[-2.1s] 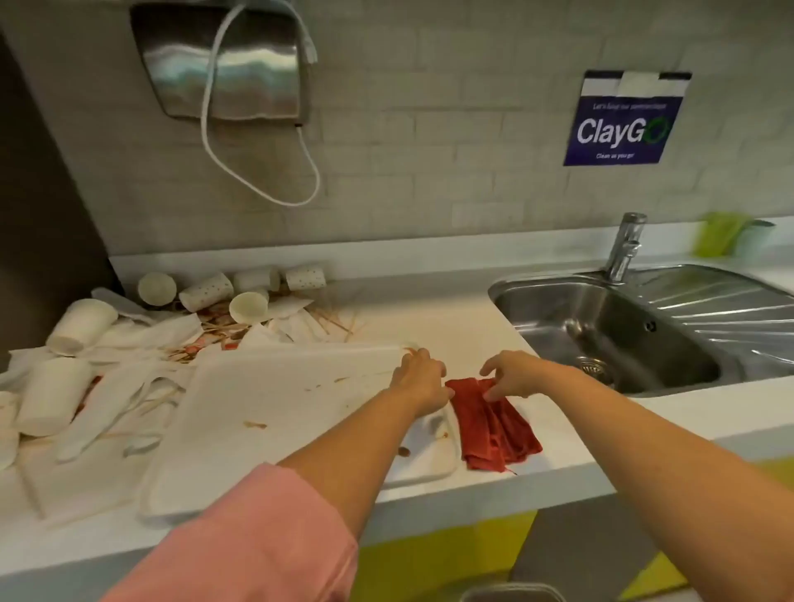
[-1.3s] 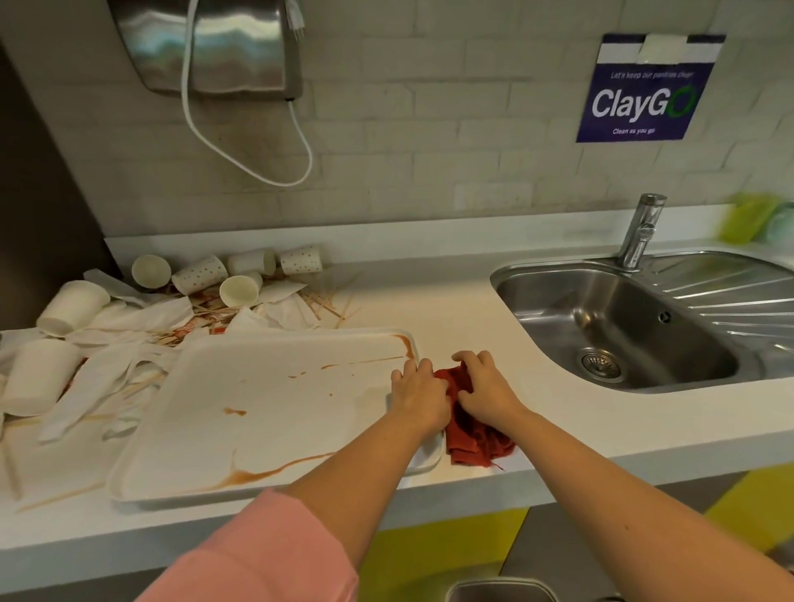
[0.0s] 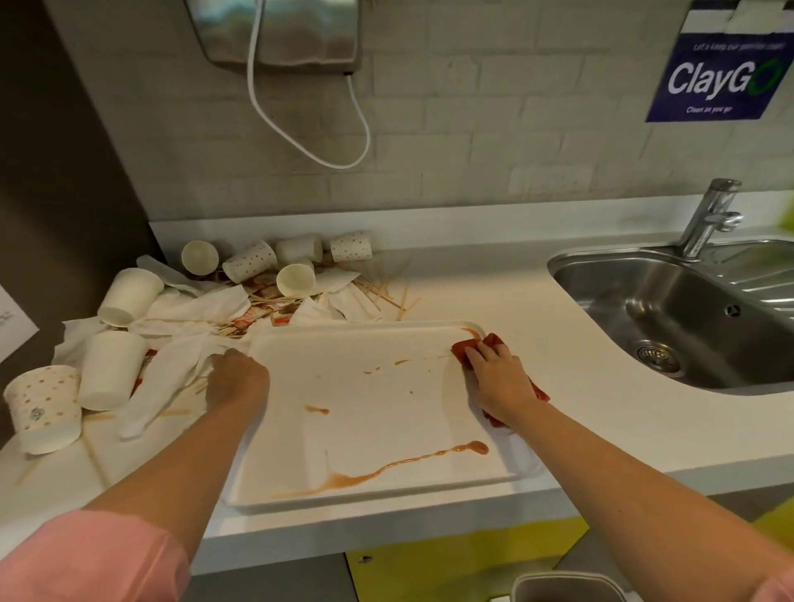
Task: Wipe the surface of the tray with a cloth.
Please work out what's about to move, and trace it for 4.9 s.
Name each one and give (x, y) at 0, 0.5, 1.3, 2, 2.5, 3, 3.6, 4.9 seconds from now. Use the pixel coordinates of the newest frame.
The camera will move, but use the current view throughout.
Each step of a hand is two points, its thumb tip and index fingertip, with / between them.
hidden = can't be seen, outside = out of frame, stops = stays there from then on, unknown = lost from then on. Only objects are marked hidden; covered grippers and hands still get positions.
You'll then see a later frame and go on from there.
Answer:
white rectangular tray: (375, 407) (375, 400) (374, 399) (381, 396) (382, 396) (384, 396) (388, 392) (382, 397)
red cloth: (496, 379) (481, 360) (468, 348) (384, 359) (364, 350) (354, 357) (281, 376) (360, 396)
left hand: (241, 369)/(231, 366) (235, 382)/(245, 382) (237, 371)/(245, 378) (237, 371)/(245, 370) (235, 367)/(241, 358) (243, 364)/(245, 347) stops
right hand: (466, 363)/(466, 346) (459, 340)/(459, 329) (445, 324)/(445, 325) (354, 346)/(351, 331) (352, 326)/(338, 317) (334, 345)/(340, 325) (261, 368)/(254, 347) (344, 385)/(334, 364)

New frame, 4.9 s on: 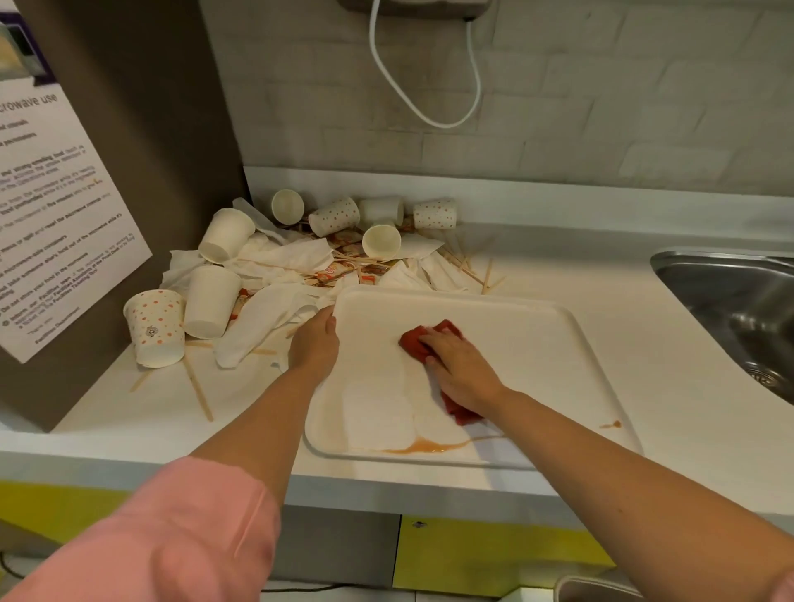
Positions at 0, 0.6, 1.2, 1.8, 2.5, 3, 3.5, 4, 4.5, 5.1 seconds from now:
red cloth: (444, 367) (371, 417) (455, 419) (504, 420) (550, 426) (564, 411) (556, 395) (539, 363) (540, 328) (458, 322)
right hand: (428, 354)/(418, 331) (361, 422)/(322, 413) (461, 432)/(419, 432) (448, 428)/(465, 391) (503, 429)/(524, 387) (526, 402)/(543, 376) (519, 359)/(552, 364) (517, 328)/(544, 315) (522, 314)/(537, 309) (432, 311)/(442, 298)

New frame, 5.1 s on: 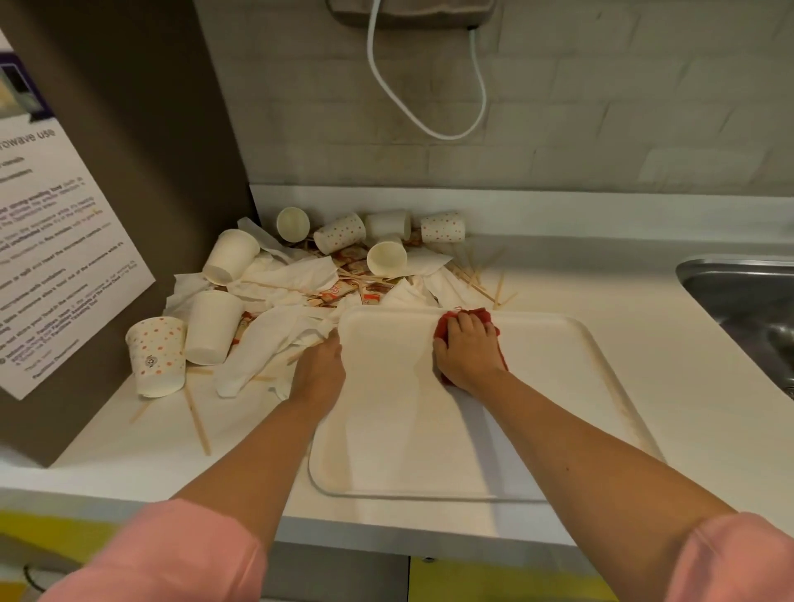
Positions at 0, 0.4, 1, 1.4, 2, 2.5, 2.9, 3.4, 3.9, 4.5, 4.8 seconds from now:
white rectangular tray: (471, 396) (475, 394) (483, 404) (480, 407) (470, 406) stops
red cloth: (466, 344) (391, 341) (367, 383) (375, 459) (477, 454) (571, 440) (584, 435) (607, 428) (569, 362) (564, 325) (596, 372)
left hand: (334, 342)/(336, 332) (339, 331)/(340, 328) (335, 335)/(346, 351) (338, 344)/(345, 356) (336, 341)/(338, 333) (337, 343)/(334, 339) stops
right hand: (439, 333)/(450, 317) (365, 336)/(365, 315) (360, 379)/(338, 369) (365, 470)/(335, 461) (479, 467)/(447, 445) (584, 455)/(553, 436) (600, 464)/(593, 430) (611, 462)/(599, 414) (573, 376)/(573, 354) (566, 349)/(589, 323) (574, 353)/(590, 357)

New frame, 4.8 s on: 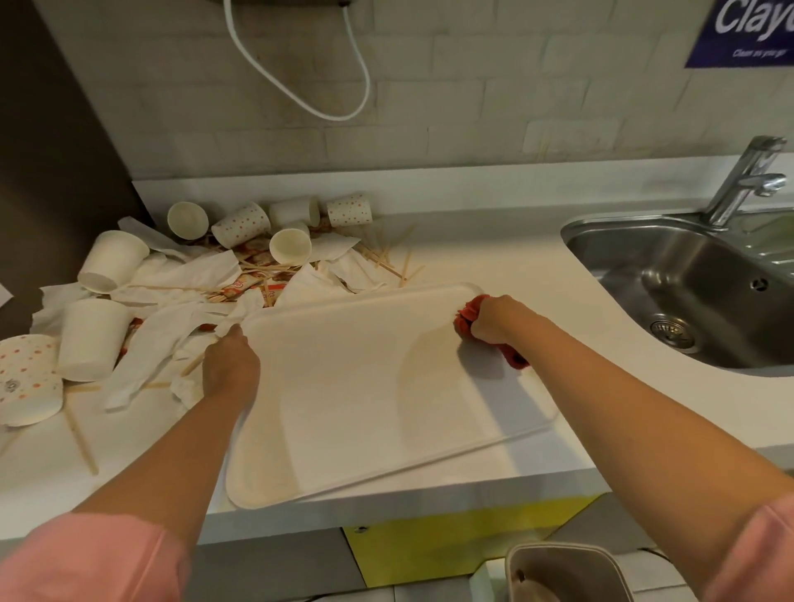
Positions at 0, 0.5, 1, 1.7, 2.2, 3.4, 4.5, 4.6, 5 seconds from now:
red cloth: (486, 329) (522, 411) (368, 428) (449, 299) (372, 310) (431, 326) (313, 423) (351, 372) (440, 315)
left hand: (236, 339)/(233, 333) (234, 344)/(236, 338) (235, 335)/(237, 329) (238, 334)/(235, 322) (237, 337)/(239, 330) (231, 320)/(236, 326) (244, 342)/(250, 332) (244, 343)/(255, 333) (242, 336)/(254, 327)
right hand: (465, 314)/(482, 316) (501, 387)/(515, 404) (366, 414)/(347, 422) (433, 306)/(445, 304) (347, 306)/(354, 297) (437, 306)/(415, 293) (313, 408)/(285, 389) (351, 358)/(329, 338) (436, 300)/(443, 293)

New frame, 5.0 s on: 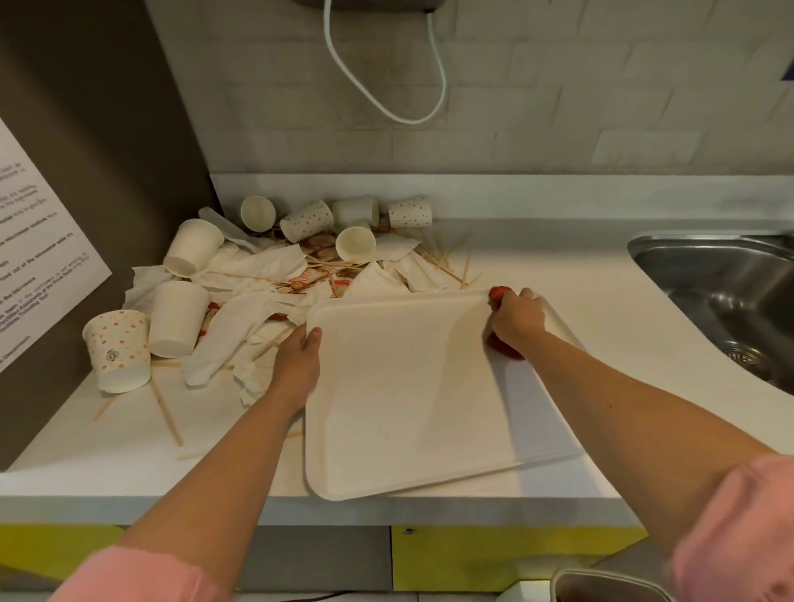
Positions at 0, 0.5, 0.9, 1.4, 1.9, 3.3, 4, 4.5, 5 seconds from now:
white rectangular tray: (440, 382) (448, 381) (459, 382) (442, 385) (448, 381) (447, 375) (458, 352) (482, 345) (485, 337)
red cloth: (504, 323) (399, 323) (349, 333) (519, 321) (598, 386) (392, 516) (632, 468) (696, 371) (696, 476)
left hand: (315, 327)/(323, 320) (314, 327)/(322, 322) (311, 328)/(319, 324) (308, 330)/(315, 325) (310, 332)/(311, 330) (307, 330)/(314, 322) (317, 293)/(313, 275) (344, 266)/(350, 262) (352, 265)/(352, 249)
right hand: (501, 307)/(507, 301) (388, 310)/(389, 296) (341, 325)/(338, 307) (517, 305)/(520, 296) (567, 348)/(575, 347) (387, 461)/(377, 466) (593, 434)/(589, 414) (658, 361)/(650, 323) (630, 410)/(622, 396)

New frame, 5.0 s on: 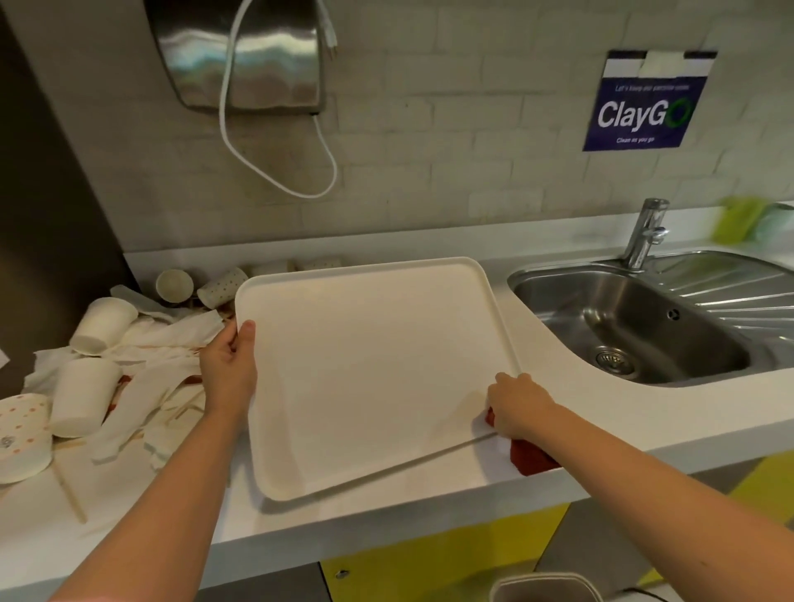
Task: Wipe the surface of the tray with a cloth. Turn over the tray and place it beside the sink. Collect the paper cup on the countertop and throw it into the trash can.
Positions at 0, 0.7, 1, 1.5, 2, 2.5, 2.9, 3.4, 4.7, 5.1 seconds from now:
white rectangular tray: (375, 367) (370, 353) (383, 348) (406, 325) (437, 289) (453, 290) (463, 303) (464, 307) (475, 306) (475, 306)
red cloth: (526, 446) (598, 394) (645, 409) (648, 388) (648, 388) (648, 388) (648, 388) (648, 388) hidden hidden
left hand: (249, 320)/(252, 308) (260, 323)/(275, 328) (284, 322)/(295, 323) (318, 322)/(318, 323) (365, 321)/(360, 327) (411, 335)/(409, 335) (435, 345)/(436, 351) (439, 352)/(435, 350) (258, 338)/(256, 341) (114, 352)/(104, 345)
right hand: (497, 409)/(496, 400) (577, 371)/(565, 368) (607, 388)/(600, 373) (510, 365)/(504, 373) (486, 362)/(473, 338) (531, 324)/(518, 310) (549, 329)/(537, 323) (561, 342)/(542, 337) (352, 323)/(350, 323) (220, 339)/(219, 349)

